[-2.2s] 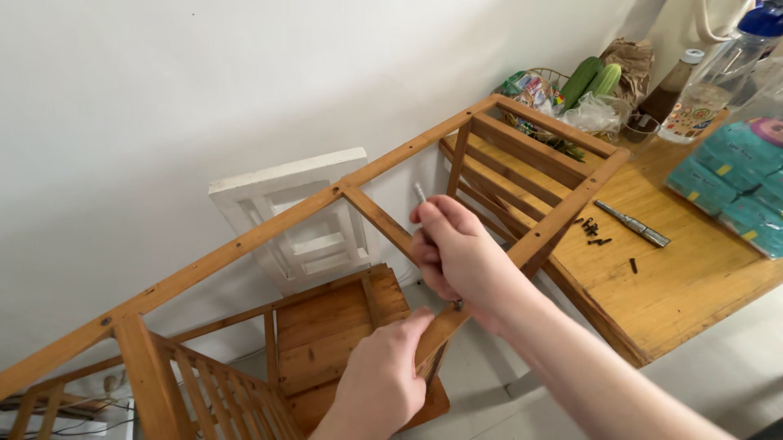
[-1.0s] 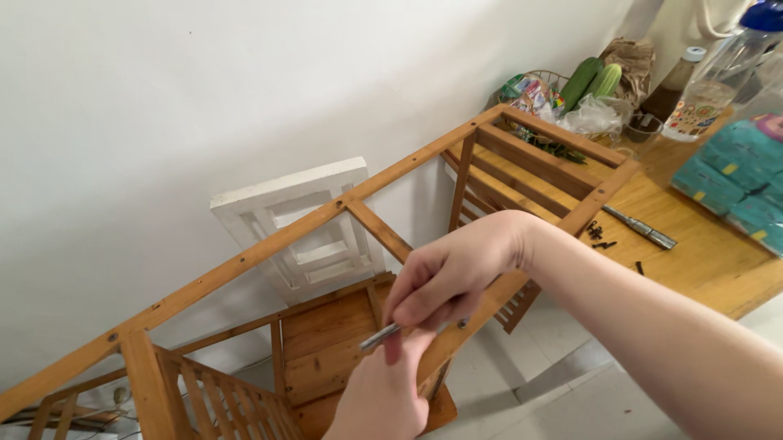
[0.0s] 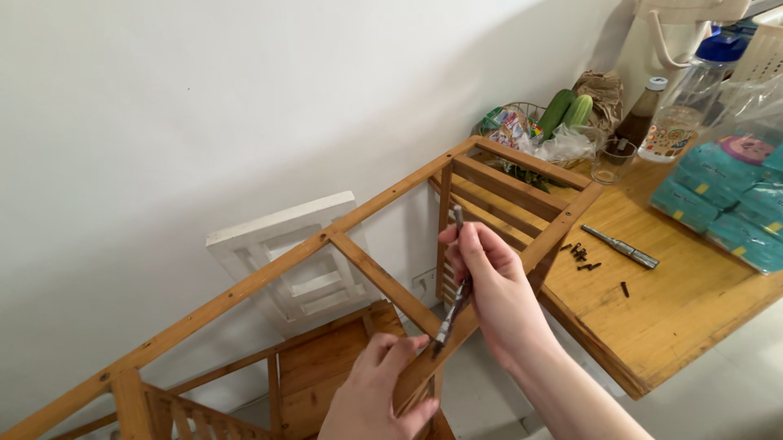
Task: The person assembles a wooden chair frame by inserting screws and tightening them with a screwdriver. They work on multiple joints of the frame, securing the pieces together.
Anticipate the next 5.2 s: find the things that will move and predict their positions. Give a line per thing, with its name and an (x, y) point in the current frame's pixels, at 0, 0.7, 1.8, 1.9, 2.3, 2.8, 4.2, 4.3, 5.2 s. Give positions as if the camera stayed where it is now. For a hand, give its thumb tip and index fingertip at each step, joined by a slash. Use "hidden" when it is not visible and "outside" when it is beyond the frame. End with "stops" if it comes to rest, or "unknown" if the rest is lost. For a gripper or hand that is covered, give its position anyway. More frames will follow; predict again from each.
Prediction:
metal L-shaped screwdriver wrench: (459, 288) (469, 290) (460, 333) (470, 329) (484, 328) (431, 280) (444, 259) (442, 258) (421, 258)
wooden rack frame: (382, 281) (383, 281) (377, 264) (376, 262) (375, 262) (373, 258) (368, 251) (369, 250) (367, 256)
left hand: (433, 404)/(426, 334) (418, 353)/(435, 342) (422, 337)/(428, 326) (423, 331)/(425, 318) (426, 318)/(428, 300) (436, 302)/(428, 305) (431, 298)/(423, 292) (433, 298)/(424, 294) (436, 305)/(434, 300)
right hand: (470, 227)/(444, 240) (483, 235)/(460, 245) (423, 319)/(440, 321) (417, 331)/(420, 322) (418, 350)/(400, 322) (463, 300)/(444, 269) (411, 284)/(426, 275) (408, 282)/(423, 276) (417, 284)/(424, 282)

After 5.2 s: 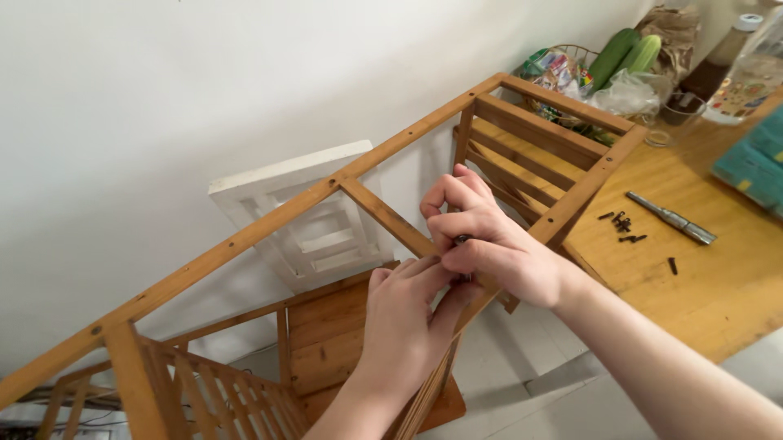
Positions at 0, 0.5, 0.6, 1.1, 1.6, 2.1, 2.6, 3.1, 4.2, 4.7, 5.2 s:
metal L-shaped screwdriver wrench: (462, 232) (467, 228) (463, 216) (429, 231) (401, 224) (380, 269) (411, 333) (406, 289) (409, 296) (400, 267) (432, 347)
slatted wooden shelf panel: (428, 391) (428, 391) (428, 391) (428, 391) (428, 391) (428, 391) hidden hidden (350, 355) (340, 376) (335, 375)
left hand: (475, 289)/(472, 281) (478, 296)/(467, 289) (475, 296)/(469, 286) (474, 296)/(469, 285) (460, 306)/(458, 295) (464, 304)/(456, 292) (465, 309)/(460, 298) (474, 310)/(467, 289) (393, 330)/(407, 322) (401, 339)/(400, 332) (416, 352)/(402, 351)
right hand: (455, 264)/(463, 261) (451, 242)/(447, 165) (446, 239)/(456, 168) (441, 260)/(380, 205) (433, 269)/(413, 195) (395, 256)/(414, 253) (409, 310)/(436, 307) (416, 286)/(428, 283) (404, 294)/(415, 289) (420, 270)/(428, 262) (421, 311)/(431, 320)

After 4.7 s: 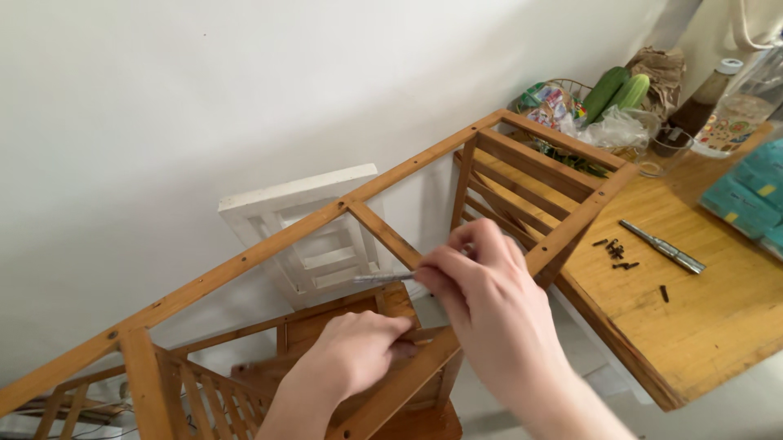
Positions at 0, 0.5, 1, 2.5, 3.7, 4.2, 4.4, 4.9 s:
metal L-shaped screwdriver wrench: (404, 276) (433, 353) (510, 300) (466, 354) (442, 346) (467, 346) (467, 356) (478, 337)
slatted wooden shelf panel: (343, 385) (336, 381) (351, 386) (366, 316) (423, 343) (357, 307) (356, 310) (339, 352)
left hand: (403, 349)/(402, 342) (417, 361)/(403, 360) (420, 358)/(406, 352) (408, 377)/(395, 331) (414, 355)/(377, 332) (430, 351)/(407, 320) (437, 361)/(410, 333) (451, 361)/(424, 324)
right hand: (422, 279)/(429, 272) (423, 319)/(432, 328) (498, 252)/(500, 295) (436, 343)/(449, 309) (436, 331)/(423, 321) (446, 330)/(456, 303) (449, 336)/(458, 311) (454, 334)/(451, 316)

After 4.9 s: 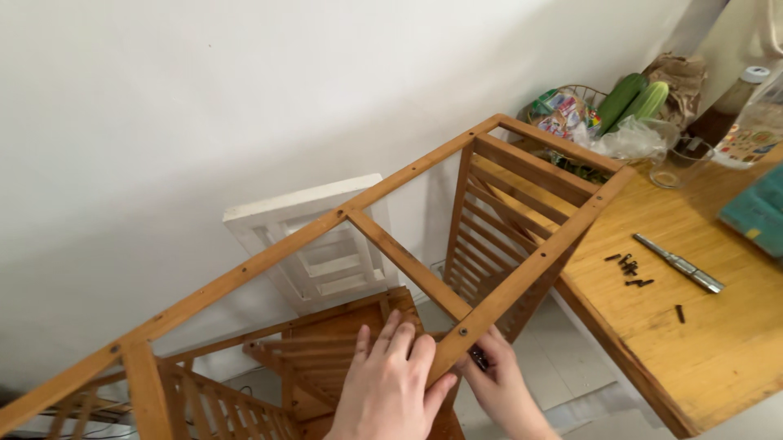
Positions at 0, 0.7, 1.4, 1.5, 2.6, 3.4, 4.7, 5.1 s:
metal L-shaped screwdriver wrench: (478, 358) (494, 293) (465, 296) (467, 309) (526, 332) (502, 341) (463, 291) (458, 280)
wooden rack frame: (410, 265) (411, 266) (403, 262) (402, 263) (400, 257) (389, 250) stops
left hand: (449, 383)/(422, 344) (459, 383)/(430, 327) (456, 376)/(429, 325) (455, 377)/(429, 324) (459, 377)/(428, 308) (467, 318)/(500, 295) (482, 298)/(443, 284) (464, 301)/(440, 274)
right hand: (454, 354)/(451, 336) (520, 209)/(512, 254) (481, 205)/(476, 255) (476, 210)/(473, 260) (464, 264)/(495, 296) (460, 265)/(429, 266) (485, 305)/(482, 286) (461, 301)/(457, 276)

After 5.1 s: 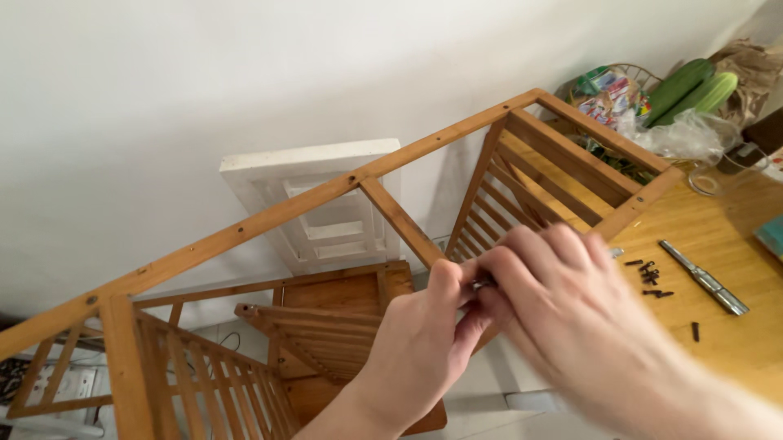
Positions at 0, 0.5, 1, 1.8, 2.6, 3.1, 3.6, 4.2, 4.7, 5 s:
metal L-shaped screwdriver wrench: (489, 281) (532, 277) (509, 281) (520, 267) (446, 250) (422, 252) (427, 290) (456, 305) (465, 334) (509, 356)
wooden rack frame: (414, 235) (414, 235) (414, 235) (436, 248) (433, 232) (421, 235) (430, 226) (423, 228) (425, 236) (425, 238)
slatted wooden shelf panel: (328, 340) (328, 340) (324, 361) (315, 403) (316, 408) (305, 418) (296, 424) (309, 418) (366, 411) (355, 421)
left hand: (493, 307)/(470, 273) (495, 343)/(475, 305) (501, 368)/(470, 321) (461, 400)/(442, 370) (449, 371)/(465, 374) (436, 365)/(441, 366) (445, 385)/(448, 364) (466, 377)/(453, 347) (462, 374)/(444, 359) (463, 381)/(449, 362)
right hand: (489, 307)/(488, 276) (475, 324)/(491, 300) (468, 329)/(501, 331) (475, 300)/(513, 316) (514, 344)/(529, 326) (511, 280)/(509, 315) (528, 264)/(533, 303) (498, 282)/(447, 278) (512, 309)/(487, 307) (529, 330)/(505, 334)

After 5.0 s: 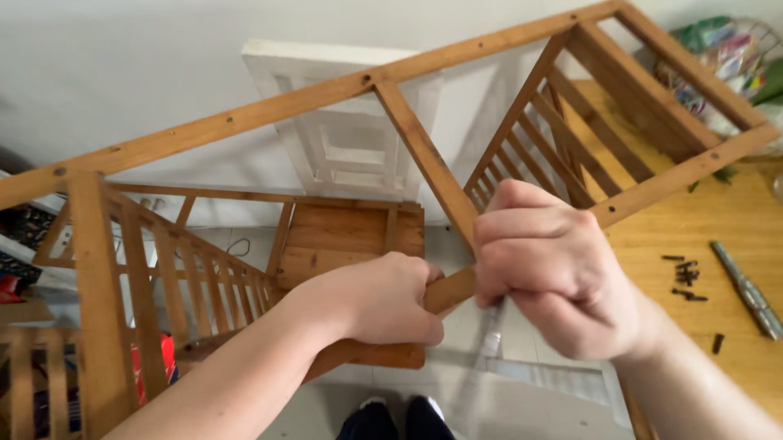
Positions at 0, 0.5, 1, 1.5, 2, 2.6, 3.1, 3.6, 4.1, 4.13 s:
metal L-shaped screwdriver wrench: (493, 324) (538, 332) (476, 384) (541, 329) (598, 314) (513, 275) (495, 252) (561, 235) (518, 237) (520, 234)
wooden rack frame: (433, 167) (432, 174) (417, 171) (421, 178) (422, 191) (413, 177) (407, 163) (409, 168) (418, 179) (418, 178)
slatted wooden shelf panel: (306, 348) (295, 353) (315, 366) (302, 367) (278, 379) (276, 377) (233, 356) hidden hidden hidden
left hand: (436, 339)/(428, 315) (419, 354)/(423, 330) (439, 355)/(450, 337) (420, 350)/(414, 315) (408, 374)/(400, 349) (447, 371)/(422, 271) (487, 307)/(487, 290) (485, 310)/(484, 293) (457, 371)/(462, 276) (448, 363)/(458, 271)
right hand: (527, 300)/(496, 298) (566, 317)/(548, 309) (398, 409)/(447, 381) (504, 304)/(479, 246) (552, 331)/(521, 303) (502, 326)/(507, 315) (470, 274)/(474, 226) (462, 241)/(495, 266) (440, 257)/(478, 269) (439, 256)/(482, 269)

